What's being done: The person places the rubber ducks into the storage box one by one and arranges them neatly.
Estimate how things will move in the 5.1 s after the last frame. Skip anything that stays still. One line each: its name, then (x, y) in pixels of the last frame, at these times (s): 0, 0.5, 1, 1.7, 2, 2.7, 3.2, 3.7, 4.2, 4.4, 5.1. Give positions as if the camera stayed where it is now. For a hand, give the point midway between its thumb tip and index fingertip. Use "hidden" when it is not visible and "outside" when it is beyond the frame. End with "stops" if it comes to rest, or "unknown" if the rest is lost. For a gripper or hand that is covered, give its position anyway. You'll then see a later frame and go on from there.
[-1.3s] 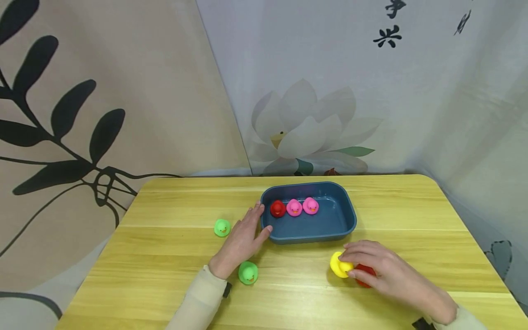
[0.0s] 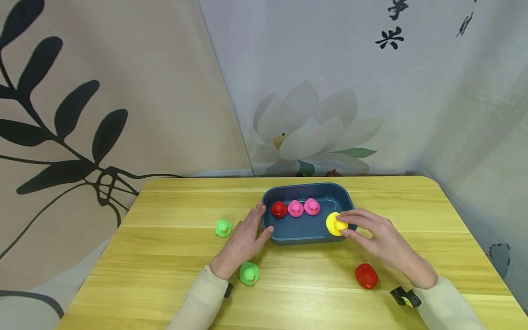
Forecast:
yellow rubber duck: (337, 224) (336, 214) (333, 207) (329, 202) stops
right hand: (336, 228) (335, 217) (330, 207) (327, 202) (325, 202) (323, 203) (323, 204) (323, 203) (329, 209) (333, 213) (343, 228)

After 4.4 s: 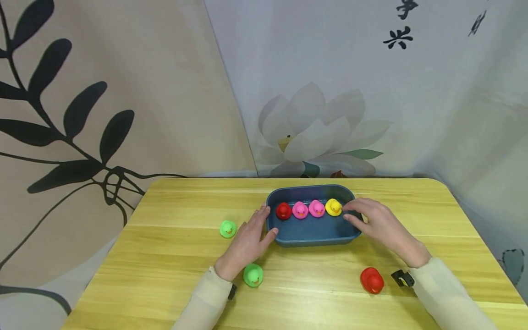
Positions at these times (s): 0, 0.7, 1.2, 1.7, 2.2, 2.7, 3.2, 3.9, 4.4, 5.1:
red rubber duck: (372, 280) (372, 280) (372, 280) (372, 280) (372, 280) (372, 281) (372, 281) (366, 274) (360, 259) (349, 229)
right hand: (338, 215) (348, 231) (356, 246) (361, 259) (360, 273) (362, 280) (365, 284) (360, 273) (357, 260) (346, 228)

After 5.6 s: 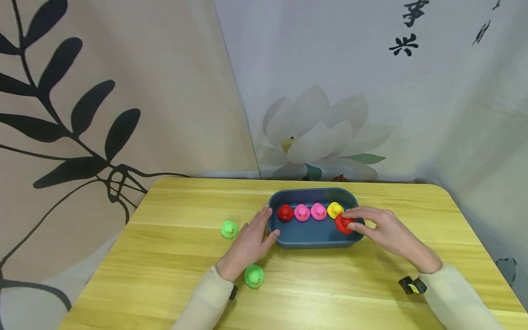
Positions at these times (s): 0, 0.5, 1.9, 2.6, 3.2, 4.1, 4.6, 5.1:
right hand: (341, 222) (337, 223) (335, 229) (334, 231) (333, 231) (351, 217) (352, 224) (352, 224)

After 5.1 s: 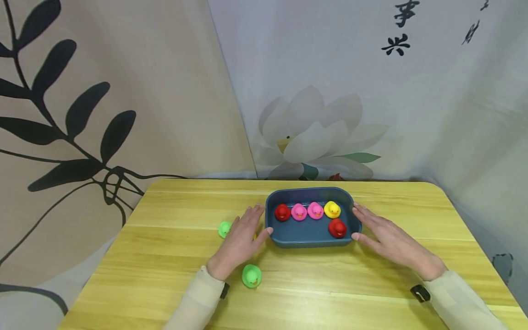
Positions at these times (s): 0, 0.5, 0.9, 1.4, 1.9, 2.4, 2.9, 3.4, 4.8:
green rubber duck: (226, 229) (226, 229) (226, 229) (226, 229) (226, 229) (227, 230) (228, 229) (238, 228) (293, 230)
left hand: (263, 218) (245, 211) (228, 210) (221, 213) (225, 224) (226, 229) (225, 226) (234, 222) (290, 228)

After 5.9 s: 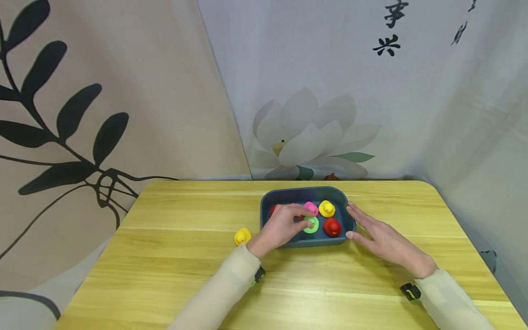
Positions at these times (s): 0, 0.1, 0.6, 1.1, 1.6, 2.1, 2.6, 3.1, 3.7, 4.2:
left hand: (309, 221) (310, 221) (314, 224) (316, 227) (316, 223) (300, 215) (280, 222) (264, 228) (255, 236) (253, 252)

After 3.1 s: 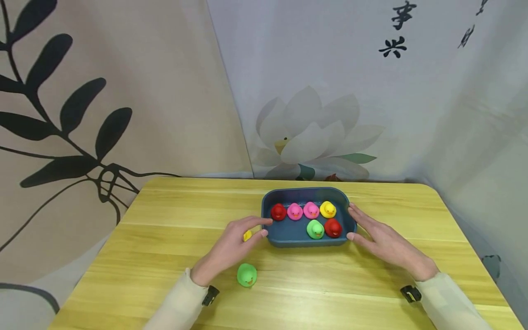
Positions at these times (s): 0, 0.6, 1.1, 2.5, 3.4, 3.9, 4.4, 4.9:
green rubber duck: (247, 275) (247, 275) (247, 275) (249, 276) (257, 266) (269, 253) (276, 245) (283, 237)
left hand: (266, 227) (256, 235) (254, 251) (246, 278) (249, 265) (261, 253) (269, 246) (276, 239)

